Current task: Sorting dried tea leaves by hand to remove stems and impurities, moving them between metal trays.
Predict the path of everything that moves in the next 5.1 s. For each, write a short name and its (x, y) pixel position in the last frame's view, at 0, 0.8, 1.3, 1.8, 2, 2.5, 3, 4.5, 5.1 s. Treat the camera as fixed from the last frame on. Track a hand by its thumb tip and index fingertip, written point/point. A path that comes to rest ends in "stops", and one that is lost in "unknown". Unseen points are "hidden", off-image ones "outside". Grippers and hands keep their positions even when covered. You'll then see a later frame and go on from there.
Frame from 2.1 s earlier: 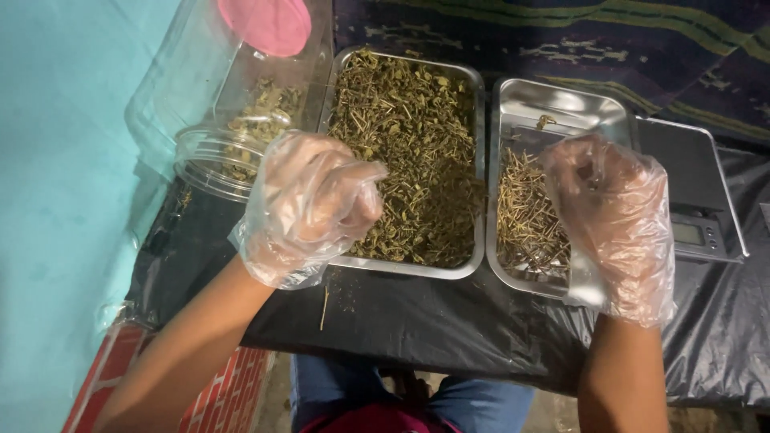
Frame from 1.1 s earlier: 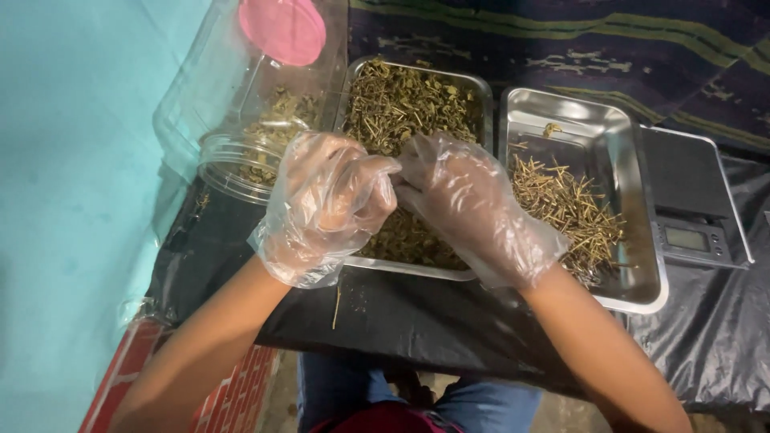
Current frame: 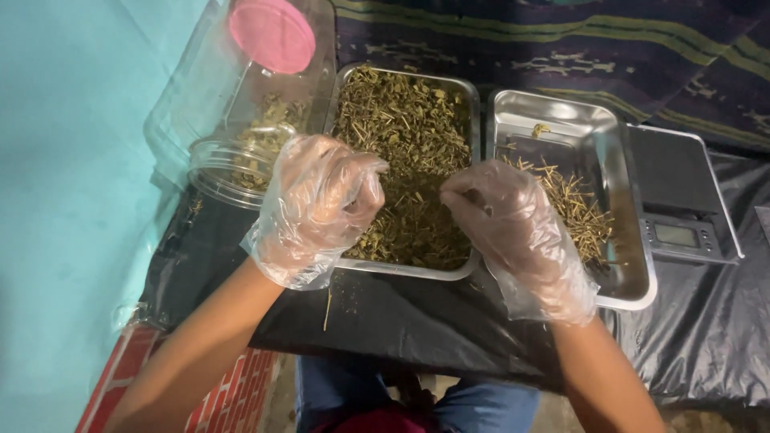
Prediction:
right hand: (443, 197)/(442, 192) (407, 196)/(405, 192) (496, 171)/(494, 165) (449, 178)/(432, 162) (476, 175)/(466, 161) (457, 210)/(462, 218) (465, 211)/(462, 207) (437, 199)/(432, 189) (440, 201)/(449, 194)

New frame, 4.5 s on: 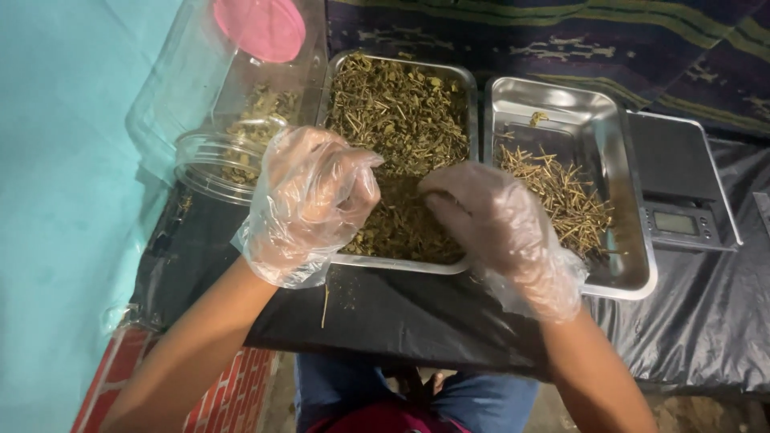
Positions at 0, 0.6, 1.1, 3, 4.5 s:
left hand: (337, 165)/(380, 146) (337, 164)/(379, 145) (337, 170)/(380, 146) (291, 210)/(292, 217) (309, 195)/(319, 186)
right hand: (432, 194)/(426, 183) (435, 196)/(443, 189) (425, 216)/(425, 212) (453, 203)/(450, 190) (338, 209)/(333, 186)

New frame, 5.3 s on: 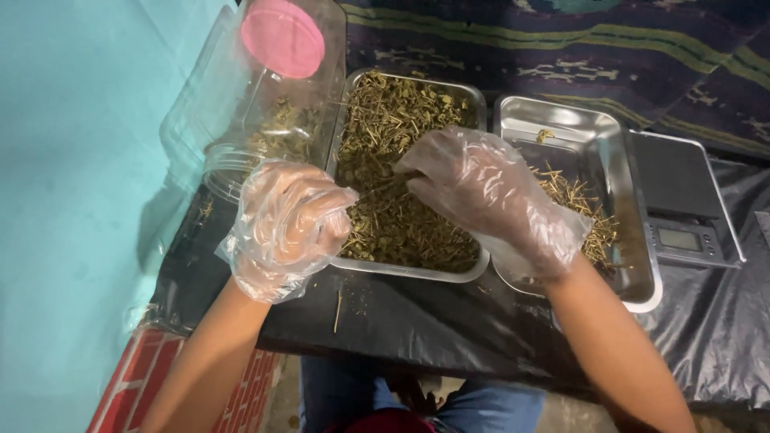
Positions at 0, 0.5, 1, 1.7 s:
thin dried tea stem: (392, 179) (435, 166) (492, 148) hidden
left hand: (334, 207)/(351, 195) (347, 204)/(367, 199) (341, 202)/(383, 203) (356, 203)/(385, 203)
right hand: (405, 186)/(406, 168) (390, 179)/(387, 175) (520, 162)/(506, 158) (437, 196)/(437, 182)

